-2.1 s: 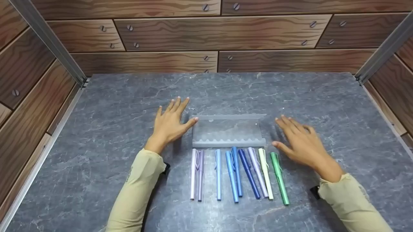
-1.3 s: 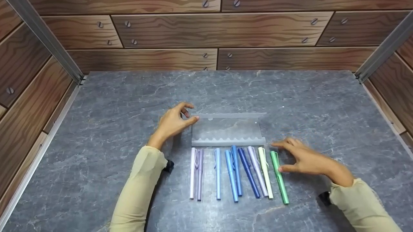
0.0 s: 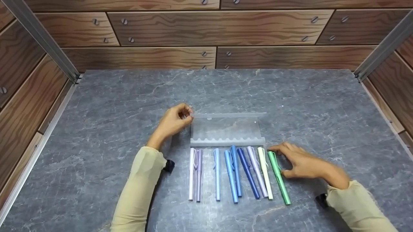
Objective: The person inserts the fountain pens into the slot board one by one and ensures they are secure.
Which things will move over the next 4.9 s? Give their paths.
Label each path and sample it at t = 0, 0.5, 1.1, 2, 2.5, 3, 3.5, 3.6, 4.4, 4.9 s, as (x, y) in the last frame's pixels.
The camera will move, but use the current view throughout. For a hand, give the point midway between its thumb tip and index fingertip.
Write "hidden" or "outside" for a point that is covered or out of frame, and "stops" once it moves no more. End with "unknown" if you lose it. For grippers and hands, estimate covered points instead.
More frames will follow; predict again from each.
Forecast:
green fountain pen: (279, 178) (279, 178) (281, 174) (283, 164) (281, 147) (277, 129) (273, 121) (273, 121) (264, 118) (262, 119)
right hand: (278, 163) (279, 163) (280, 160) (286, 150) (288, 136) (285, 120) (283, 113) (283, 112) (272, 111) (269, 112)

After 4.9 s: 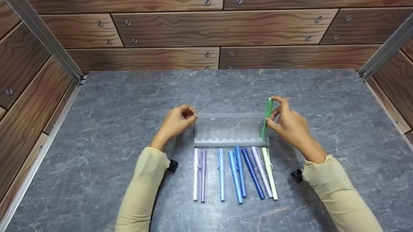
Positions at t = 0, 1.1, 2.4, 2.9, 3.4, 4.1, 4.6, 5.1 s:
right hand: (273, 112) (275, 114) (275, 161) stops

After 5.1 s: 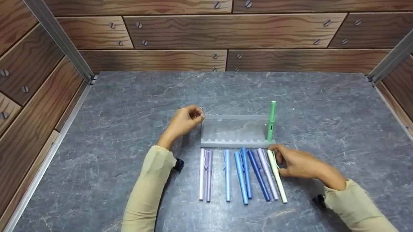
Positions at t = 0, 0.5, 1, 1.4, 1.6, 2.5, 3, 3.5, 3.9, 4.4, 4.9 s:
pale yellow-green fountain pen: (277, 176) (280, 175) (282, 176) (283, 171) (282, 164) (279, 136) (276, 125) (274, 120) (270, 120) (266, 122) (264, 123)
right hand: (278, 163) (277, 162) (279, 162) (281, 158) (283, 152) (286, 127) (286, 117) (284, 113) (279, 114) (275, 116) (271, 117)

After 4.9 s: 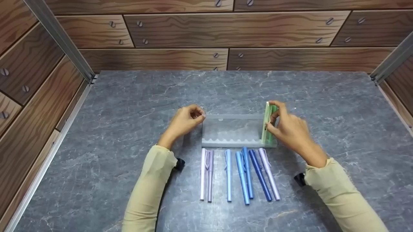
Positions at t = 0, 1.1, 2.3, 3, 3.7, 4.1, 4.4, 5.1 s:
right hand: (273, 117) (269, 131) (271, 158) (270, 161) (271, 162) (271, 163) (272, 160) (272, 154)

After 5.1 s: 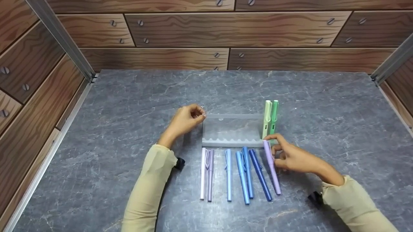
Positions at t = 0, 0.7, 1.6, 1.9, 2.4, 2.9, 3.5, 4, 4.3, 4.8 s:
lavender fountain pen: (272, 168) (274, 155) (270, 134) (269, 128) (266, 121) (263, 119) (259, 121) stops
right hand: (273, 154) (278, 143) (279, 125) (278, 120) (275, 114) (271, 113) (266, 115) (265, 116) (265, 116) (260, 138)

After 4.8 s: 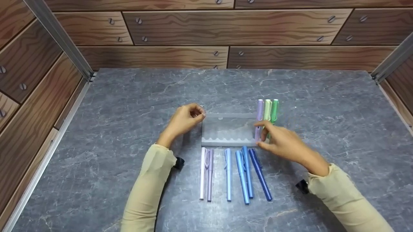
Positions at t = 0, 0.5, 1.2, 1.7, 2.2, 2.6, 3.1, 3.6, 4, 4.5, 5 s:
dark blue fountain pen: (260, 175) (260, 175) (260, 175) (261, 177) (263, 176) (265, 170) (265, 161) (265, 152) (264, 144) (264, 132) (260, 124)
right hand: (260, 137) (259, 153) (262, 162) (262, 163) (264, 162) (265, 157) (266, 147) (270, 140) (271, 133) (271, 123) (269, 117)

